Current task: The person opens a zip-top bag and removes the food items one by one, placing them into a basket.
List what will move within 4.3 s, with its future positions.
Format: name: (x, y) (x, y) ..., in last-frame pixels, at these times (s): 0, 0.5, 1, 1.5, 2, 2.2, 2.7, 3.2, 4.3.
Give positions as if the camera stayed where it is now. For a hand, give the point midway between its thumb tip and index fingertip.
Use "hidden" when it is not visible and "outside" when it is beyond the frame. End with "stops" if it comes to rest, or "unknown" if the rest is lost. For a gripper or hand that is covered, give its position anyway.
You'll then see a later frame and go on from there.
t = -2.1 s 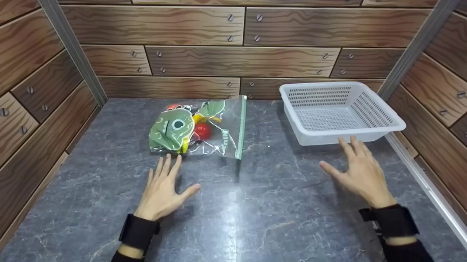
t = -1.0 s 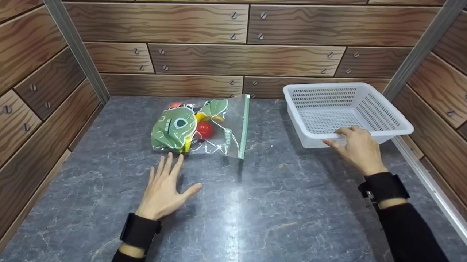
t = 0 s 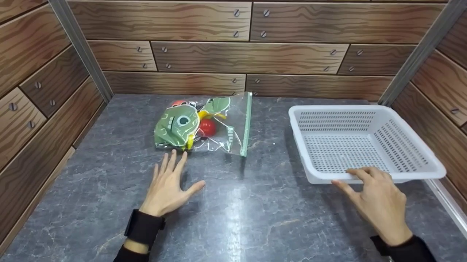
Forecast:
clear zip-top bag with green print: (204, 125) (204, 125) (204, 125) (204, 125) (202, 125) (203, 126) (216, 144) (227, 159) (230, 165)
yellow banana: (202, 114) (202, 114) (202, 114) (203, 114) (203, 118) (203, 120) (209, 136) (211, 151) (220, 158)
dark purple eggplant: hidden hidden hidden hidden hidden hidden hidden (218, 158) (234, 168)
red tomato: (207, 127) (207, 127) (207, 127) (207, 128) (203, 129) (204, 130) (208, 158) (213, 177) (218, 183)
left hand: (202, 169) (218, 162) (248, 152) (244, 149) (223, 145) (221, 146) (212, 163) (215, 171) (199, 138)
right hand: (344, 180) (346, 174) (324, 167) (317, 166) (309, 157) (303, 153) (292, 139) (285, 135) (296, 161)

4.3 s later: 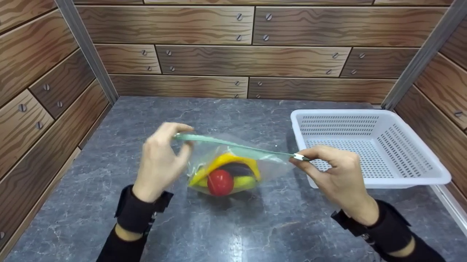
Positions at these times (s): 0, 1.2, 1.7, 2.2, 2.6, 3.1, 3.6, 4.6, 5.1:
clear zip-top bag with green print: (232, 165) (220, 170) (241, 173) (244, 170) (244, 170) (242, 173) (242, 175) (245, 175) (251, 176)
yellow banana: (223, 159) hidden (232, 163) (234, 162) (234, 163) (233, 165) (233, 169) (234, 167) (240, 164)
dark purple eggplant: (236, 169) hidden (242, 170) (248, 168) (249, 168) (249, 170) stops
red tomato: (220, 183) hidden (228, 188) (237, 189) (237, 189) (237, 190) (237, 193) stops
long yellow-green vegetable: (239, 182) hidden (247, 180) (252, 177) stops
left hand: (202, 139) (281, 159) (245, 153) (210, 150) (207, 154) (210, 155) (214, 160) (242, 147) (238, 145)
right hand: (297, 162) (290, 166) (306, 156) (318, 149) (316, 147) (273, 158) (272, 157) (283, 180) (295, 214)

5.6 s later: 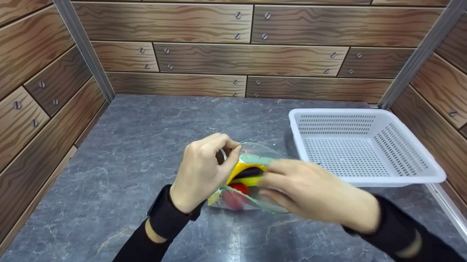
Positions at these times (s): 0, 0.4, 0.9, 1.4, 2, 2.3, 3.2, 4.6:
yellow banana: (238, 168) (236, 171) (240, 168) (243, 167) (254, 155) (289, 135) (351, 129) (335, 154)
left hand: (246, 154) (244, 152) (242, 152) (239, 150) (236, 149) stops
right hand: (264, 194) (251, 184) (258, 175) (259, 171) (277, 155) (319, 138) (372, 137) unknown

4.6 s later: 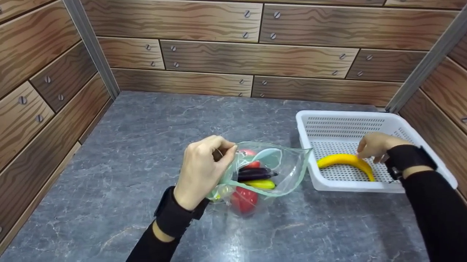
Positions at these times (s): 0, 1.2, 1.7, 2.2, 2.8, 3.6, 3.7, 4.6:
dark purple eggplant: (253, 175) (253, 175) (253, 175) (247, 177) (250, 174) (294, 163) (308, 159) (359, 138)

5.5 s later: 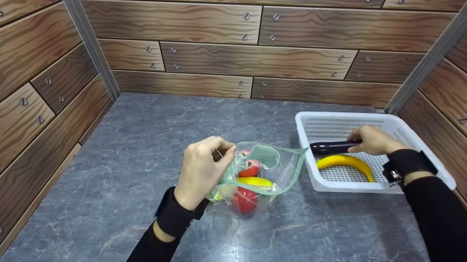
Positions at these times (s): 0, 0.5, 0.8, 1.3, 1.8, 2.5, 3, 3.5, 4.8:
red tomato: (245, 200) (245, 200) (245, 200) (245, 200) (245, 200) (245, 200) (242, 202) (241, 199) (310, 143)
right hand: (351, 151) (350, 157) (345, 149) (332, 132) (275, 174) (253, 188) (254, 193) (246, 189) (312, 151)

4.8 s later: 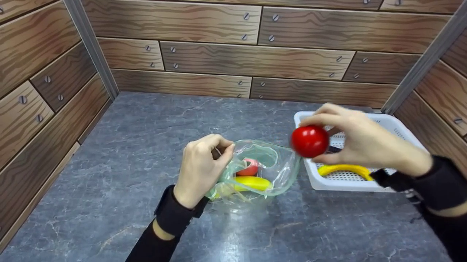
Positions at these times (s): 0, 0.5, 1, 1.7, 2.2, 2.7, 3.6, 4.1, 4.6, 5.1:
red tomato: (310, 140) (334, 136) (321, 151) (316, 152) (321, 153) stops
long yellow-green vegetable: (247, 183) (247, 183) (247, 183) (247, 183) (247, 183) (247, 183) (247, 183) (247, 183) (241, 187) (234, 182)
right hand: (311, 149) (334, 143) (321, 159) (318, 161) (316, 142) (297, 148) (254, 181) (259, 183) stops

